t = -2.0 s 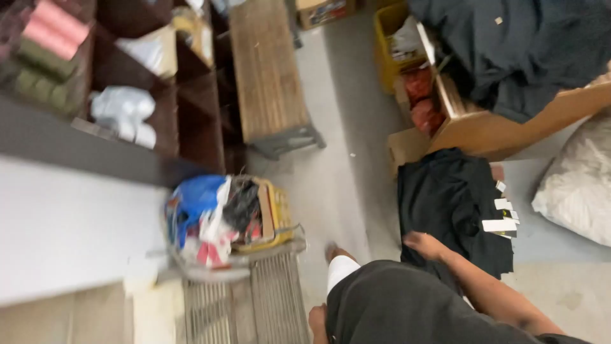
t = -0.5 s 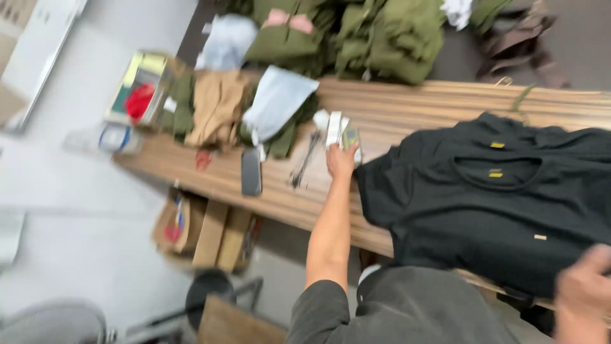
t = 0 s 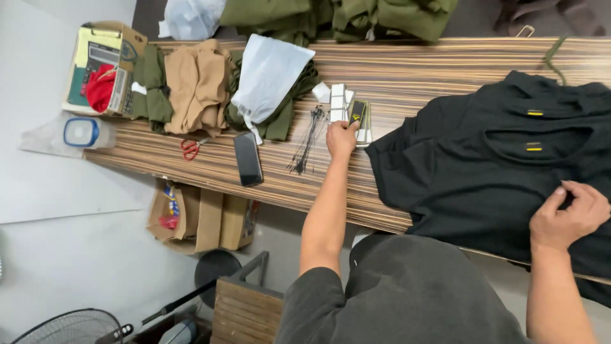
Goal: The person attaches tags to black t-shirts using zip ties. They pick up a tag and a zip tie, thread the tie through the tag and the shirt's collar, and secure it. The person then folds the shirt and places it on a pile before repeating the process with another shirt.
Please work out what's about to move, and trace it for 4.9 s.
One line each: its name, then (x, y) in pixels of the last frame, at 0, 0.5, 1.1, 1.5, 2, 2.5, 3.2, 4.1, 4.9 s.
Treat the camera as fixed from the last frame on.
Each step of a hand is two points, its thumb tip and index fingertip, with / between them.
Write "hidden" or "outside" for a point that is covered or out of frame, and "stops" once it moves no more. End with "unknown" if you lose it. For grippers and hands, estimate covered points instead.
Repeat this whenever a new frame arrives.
black and yellow hang tag: (357, 114) (331, 99) (319, 96) (407, 131) (469, 224) (421, 227) (409, 223) (523, 209) (581, 233)
thin black zip tie: hidden hidden hidden hidden hidden hidden (280, 134) (487, 177) outside
left hand: (355, 121)/(346, 129) (345, 103)/(320, 107) (324, 103)/(320, 106) (393, 139)/(396, 139) (313, 160)/(313, 158) (291, 144)/(292, 148) (277, 140)/(281, 141) (477, 175)/(479, 166) (603, 229)/(603, 228)
right hand: (566, 187)/(565, 183) (560, 189)/(558, 184) (556, 186)/(554, 182) (520, 193)/(527, 180) (461, 204)/(460, 187) (425, 213)/(415, 198) (420, 209)/(406, 193) (526, 198)/(521, 190) (578, 223)/(569, 213)

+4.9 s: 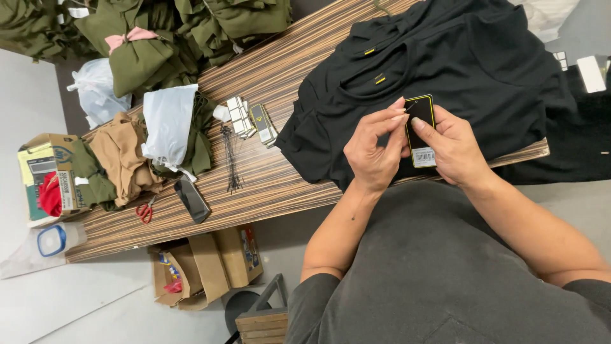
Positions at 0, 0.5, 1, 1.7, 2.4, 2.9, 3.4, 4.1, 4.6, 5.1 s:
black t-shirt: (439, 86) (439, 86) (439, 86) (439, 86) (447, 106) (461, 117) (464, 111) (461, 109) (455, 108) (457, 114)
black and yellow hang tag: (422, 130) (423, 126) (420, 138) (410, 131) (384, 103) (388, 108) (396, 114) (397, 109) (396, 109) (392, 113)
thin black zip tie: (408, 107) (415, 101) (409, 114) (395, 107) (385, 85) (387, 84) (389, 74) (378, 76) stops
left hand: (408, 119)/(401, 119) (416, 112)/(414, 111) (410, 120)/(408, 118) (398, 113)/(395, 109) (355, 100)/(354, 92) (367, 89)/(366, 88) (364, 89)/(365, 83) (372, 85)/(372, 86) (365, 83)/(367, 86) (363, 87)/(367, 84)
right hand: (414, 123)/(405, 118) (418, 119)/(407, 116) (418, 112)/(405, 115) (393, 103)/(395, 106) (387, 84)/(388, 86) (390, 81)/(392, 83) (393, 71)/(397, 77) (381, 67)/(388, 74) stops

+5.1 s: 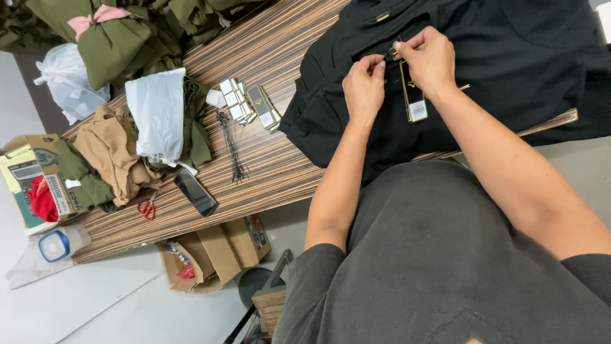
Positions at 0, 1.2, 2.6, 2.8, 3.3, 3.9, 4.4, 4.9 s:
black t-shirt: (468, 79) (465, 82) (470, 80) (471, 80) (476, 81) (479, 81) (482, 81) (487, 81)
black and yellow hang tag: (412, 92) (408, 96) (406, 99) stops
thin black zip tie: (394, 50) (392, 54) (396, 55) (396, 56) (401, 50) (406, 56) (408, 53) (411, 54)
left hand: (380, 64)/(383, 59) (382, 60)/(385, 57) (390, 63)/(390, 48) (385, 63)/(386, 50) (393, 41)/(394, 37) (400, 47)/(399, 40) (403, 45)/(401, 44) (407, 46)/(405, 47)
right hand: (396, 42)/(408, 52) (395, 43)/(409, 53) (398, 50)/(412, 57) (397, 51)/(412, 58) (406, 51)/(418, 55) (411, 53)/(420, 55) (412, 53)/(421, 56) (417, 52)/(419, 54)

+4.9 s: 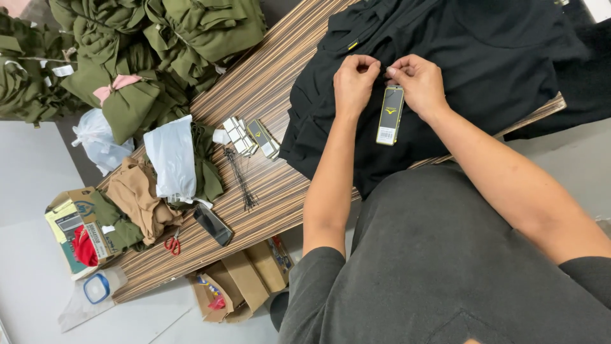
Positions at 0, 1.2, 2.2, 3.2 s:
black t-shirt: (455, 86) (453, 86) (451, 79) (434, 96)
thin black zip tie: (385, 71) (387, 73) (386, 78) (376, 89)
left hand: (377, 65)/(376, 66) (386, 73)/(376, 64) (385, 76)/(378, 68) (351, 161)/(327, 155)
right hand: (388, 69)/(390, 71) (388, 73)/(386, 74) (387, 75)/(383, 78) (532, 75)/(559, 48)

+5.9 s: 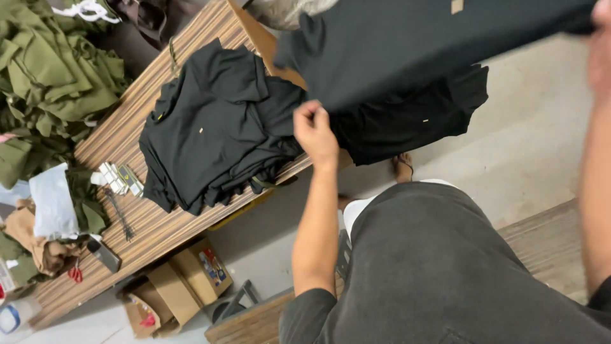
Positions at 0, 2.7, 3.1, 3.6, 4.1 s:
black t-shirt: (430, 43) (381, 128) stops
black t-shirt: (220, 129) (227, 119) (228, 124) (230, 135) (249, 153)
left hand: (319, 110)/(318, 105) (177, 190)/(171, 192) (167, 198)/(170, 198) (167, 222)/(168, 221) (187, 229)/(186, 230)
right hand: (600, 4)/(601, 1) (183, 25)/outside (242, 120)/(246, 110) (266, 125)/(272, 129) (277, 151)/(283, 149)

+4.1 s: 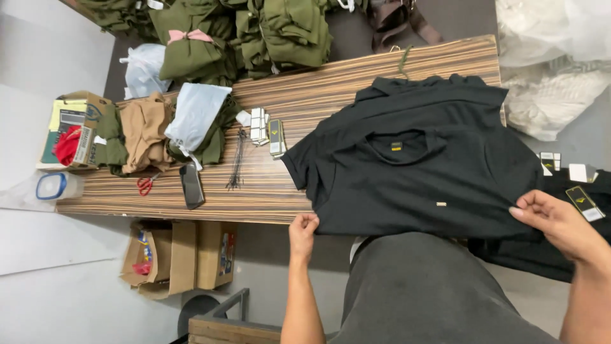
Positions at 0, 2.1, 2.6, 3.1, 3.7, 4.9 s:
black t-shirt: (420, 186) (34, 231) (435, 240) (437, 197) (425, 186) (408, 180)
black and yellow hang tag: (276, 137) (276, 137) (276, 137) (276, 137) (276, 137) (247, 121)
left hand: (319, 221)/(318, 221) outside/(19, 256) (281, 313)/(281, 320) (317, 172)/(292, 174) (359, 164)/(350, 146) (250, 128)/(247, 131)

